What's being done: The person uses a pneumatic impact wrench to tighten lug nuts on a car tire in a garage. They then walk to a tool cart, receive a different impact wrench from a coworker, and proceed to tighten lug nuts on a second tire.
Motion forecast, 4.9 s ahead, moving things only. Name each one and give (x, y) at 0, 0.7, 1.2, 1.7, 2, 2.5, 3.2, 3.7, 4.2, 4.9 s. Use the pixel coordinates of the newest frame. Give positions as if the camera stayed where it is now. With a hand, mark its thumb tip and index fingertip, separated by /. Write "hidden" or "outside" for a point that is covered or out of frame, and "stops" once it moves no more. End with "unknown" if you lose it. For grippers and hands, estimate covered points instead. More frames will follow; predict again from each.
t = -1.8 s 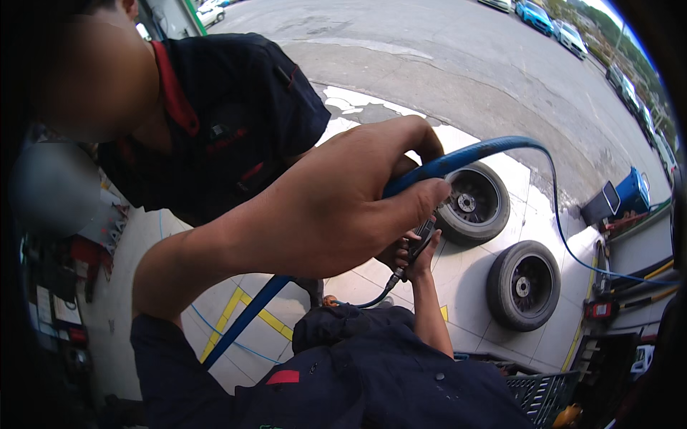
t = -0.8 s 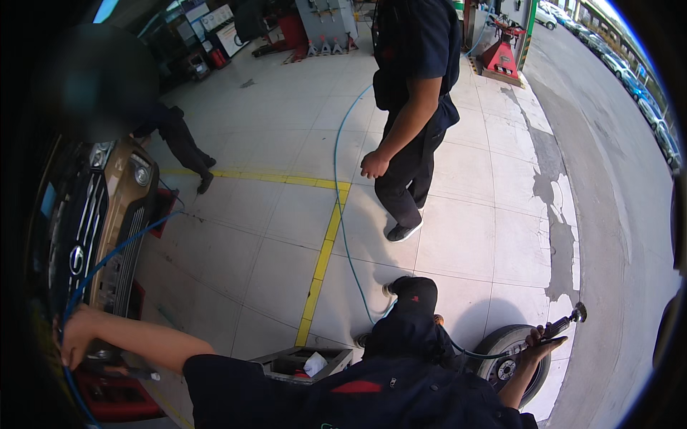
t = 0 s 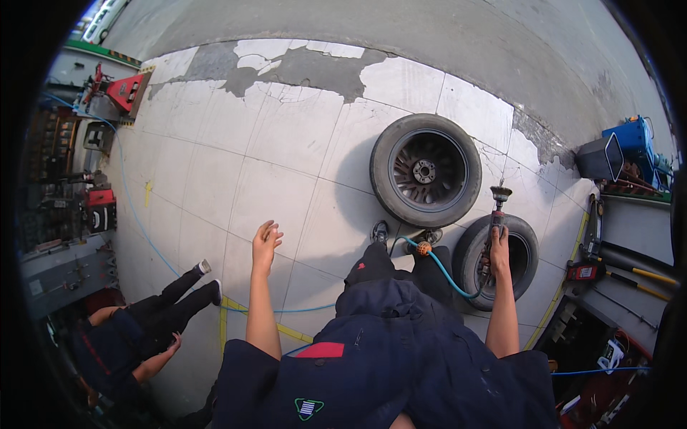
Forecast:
pneumatic wire brush tool: (498, 220) (534, 216) (438, 185) (413, 181) stops
teal air hose with orange ball: (456, 287) (479, 245) (418, 207) (399, 194) stops
left hand: (272, 232)/(270, 226) (586, 90)/(611, 87) (434, 99)/(433, 94) (415, 179)/(414, 183) stops
right hand: (496, 228)/(497, 226) (544, 213)/(526, 215) (449, 179)/(437, 190) (420, 176)/(411, 177) stops

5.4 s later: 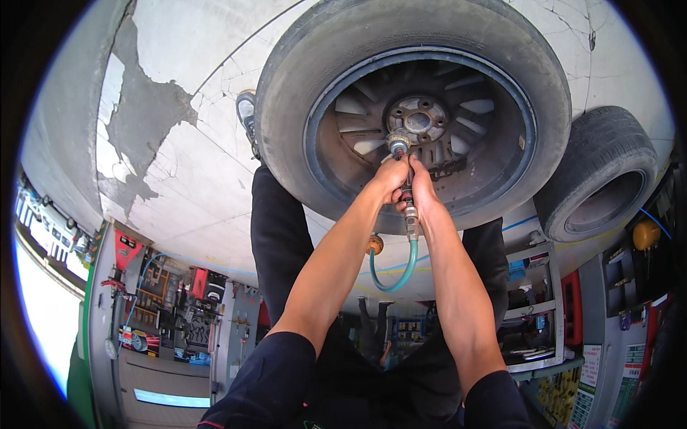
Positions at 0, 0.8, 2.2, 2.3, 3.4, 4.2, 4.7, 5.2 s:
pneumatic wire brush tool: (407, 179) (407, 182) (415, 192) (412, 186) (409, 185) (405, 185) (397, 179) (403, 176)
teal air hose with orange ball: (393, 289) (395, 290) (378, 276) (388, 277) (389, 288) (396, 288) (386, 287) (392, 289)
left hand: (406, 155)/(412, 172) (407, 149)/(414, 171) (417, 169)/(422, 180) (415, 167)/(410, 177) (409, 159)/(416, 179) (403, 157)/(409, 176) (394, 151)/(403, 166) (403, 147)/(410, 163)
right hand: (413, 157)/(398, 173) (414, 152)/(399, 169) (425, 167)/(403, 177) (425, 164)/(402, 172) (416, 159)/(398, 178) (410, 156)/(393, 175) (402, 150)/(384, 171) (408, 147)/(390, 164)

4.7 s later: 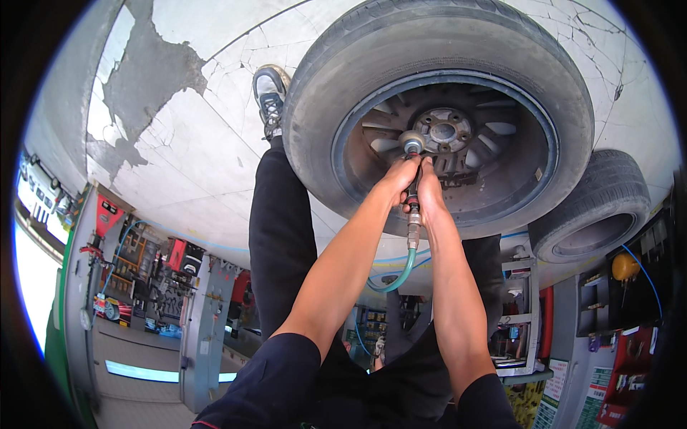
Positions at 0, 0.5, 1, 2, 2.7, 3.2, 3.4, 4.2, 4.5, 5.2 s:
pneumatic wire brush tool: (413, 183) (419, 182) (413, 179) (413, 184) (416, 178) (406, 181) (411, 180) (419, 178) (440, 179) (441, 178)
teal air hose with orange ball: (389, 289) (394, 291) (384, 287) (384, 290) (388, 287) (376, 288) (382, 288) (380, 284) (410, 292) (409, 290)
left hand: (413, 155)/(419, 171) (424, 153)/(426, 169) (418, 149)/(420, 164) (420, 155)/(422, 171) (422, 148)/(424, 166) (415, 150)/(416, 166) (420, 153)/(419, 169) (434, 153)/(430, 168) (446, 154)/(449, 169) (448, 149)/(452, 164)
right hand: (425, 157)/(402, 174) (431, 155)/(410, 169) (426, 152)/(405, 167) (428, 158)/(406, 173) (429, 150)/(408, 164) (423, 154)/(399, 168) (427, 155)/(404, 168) (443, 157)/(416, 166) (455, 154)/(433, 168) (454, 150)/(435, 162)

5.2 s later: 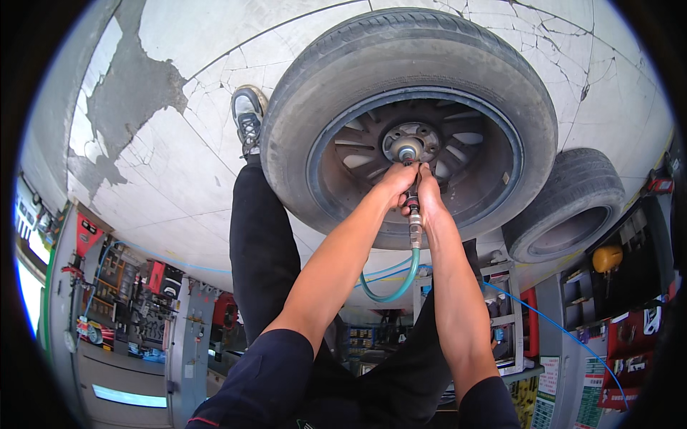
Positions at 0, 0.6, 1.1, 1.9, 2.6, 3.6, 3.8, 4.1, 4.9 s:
pneumatic wire brush tool: (412, 189) (403, 191) (406, 188) (416, 186) (412, 189) (419, 189) (426, 189) (424, 189) (441, 183)
teal air hose with orange ball: (389, 298) (388, 302) (396, 301) (393, 295) (390, 302) (394, 298) (400, 296) (400, 298) (420, 298)
left hand: (418, 162)/(423, 176) (406, 161)/(410, 175) (411, 161)/(414, 175) (419, 164)/(421, 179) (419, 166)/(421, 179) (427, 165)/(426, 179) (430, 165)/(429, 180) (431, 164)/(430, 179) (445, 159)/(444, 174)
right hand: (424, 162)/(406, 175) (413, 161)/(394, 175) (417, 161)/(398, 176) (425, 164)/(406, 175) (424, 166)/(405, 176) (433, 165)/(415, 175) (437, 166)/(418, 176) (438, 164)/(419, 175) (452, 160)/(434, 170)

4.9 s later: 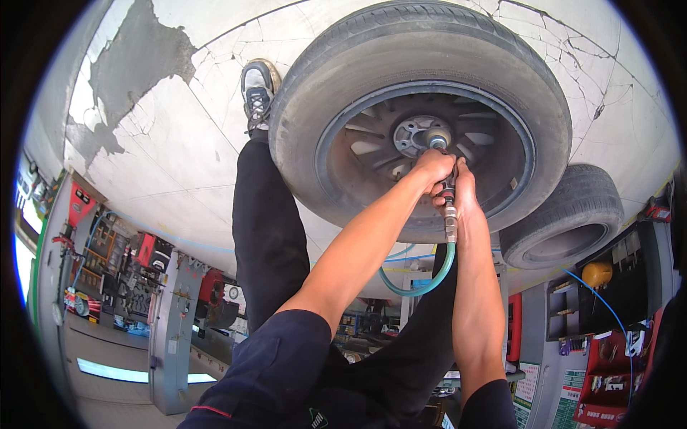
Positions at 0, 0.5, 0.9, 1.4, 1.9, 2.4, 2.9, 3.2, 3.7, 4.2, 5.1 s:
pneumatic wire brush tool: (448, 180) (461, 179) (466, 178) (457, 186) (459, 180) (443, 183) (443, 185) (445, 184) (435, 207) (428, 204) (437, 199)
teal air hose with orange ball: (415, 293) (433, 290) (439, 287) (435, 287) (433, 286) (425, 291) (426, 292) (425, 295) (414, 304) (404, 298) (410, 294)
left hand: (455, 157)/(451, 171) (467, 156)/(465, 168) (469, 154)/(467, 168) (461, 165)/(459, 173) (460, 158)/(457, 173) (447, 157)/(445, 172) (448, 160)/(444, 165) (448, 157)/(449, 170) (440, 184)/(442, 194) (432, 176)/(436, 190) (439, 170)/(443, 186)
right hand: (462, 158)/(442, 166) (473, 156)/(452, 165) (475, 155)/(454, 164) (466, 163)/(446, 172) (466, 158)/(446, 169) (451, 158)/(433, 171) (452, 159)/(433, 172) (454, 158)/(434, 172) (444, 184)/(426, 195) (440, 179)/(422, 192) (446, 176)/(428, 187)

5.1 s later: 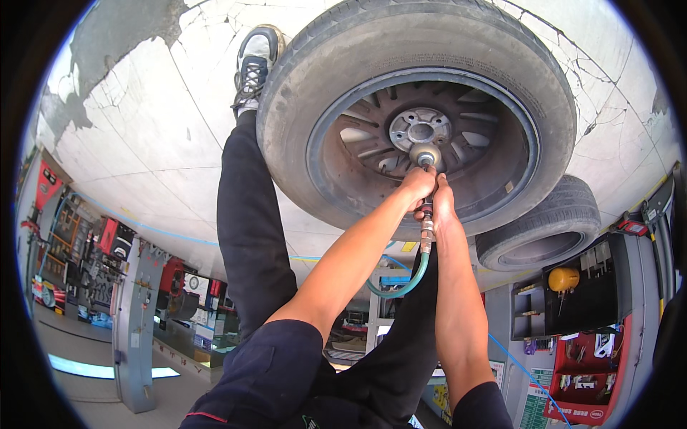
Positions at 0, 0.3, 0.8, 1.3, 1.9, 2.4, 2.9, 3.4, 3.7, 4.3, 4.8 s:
pneumatic wire brush tool: (427, 196) (423, 197) (428, 198) (428, 202) (429, 203) (438, 202) (429, 236) (421, 191) (419, 185) (427, 182) (429, 181)
teal air hose with orange ball: (395, 294) (392, 294) (397, 294) (396, 293) (397, 297) (410, 299) (408, 330) (392, 295) (396, 292) (408, 290) (412, 291)
left hand: (431, 167)/(433, 184) (428, 167)/(429, 183) (432, 170)/(431, 186) (435, 173)/(432, 186) (435, 176)/(430, 191) (446, 177)/(441, 192) (439, 214)/(436, 224) (437, 162)/(431, 178) (436, 152)/(433, 171) (437, 150)/(435, 169) (440, 150)/(440, 168)
right hand: (440, 173)/(421, 183) (438, 175)/(418, 184) (441, 176)/(421, 185) (444, 180)/(422, 187) (444, 184)/(424, 190) (455, 183)/(435, 189) (450, 217)/(427, 232) (451, 172)/(421, 183) (448, 163)/(419, 175) (450, 158)/(423, 175) (450, 158)/(425, 171)

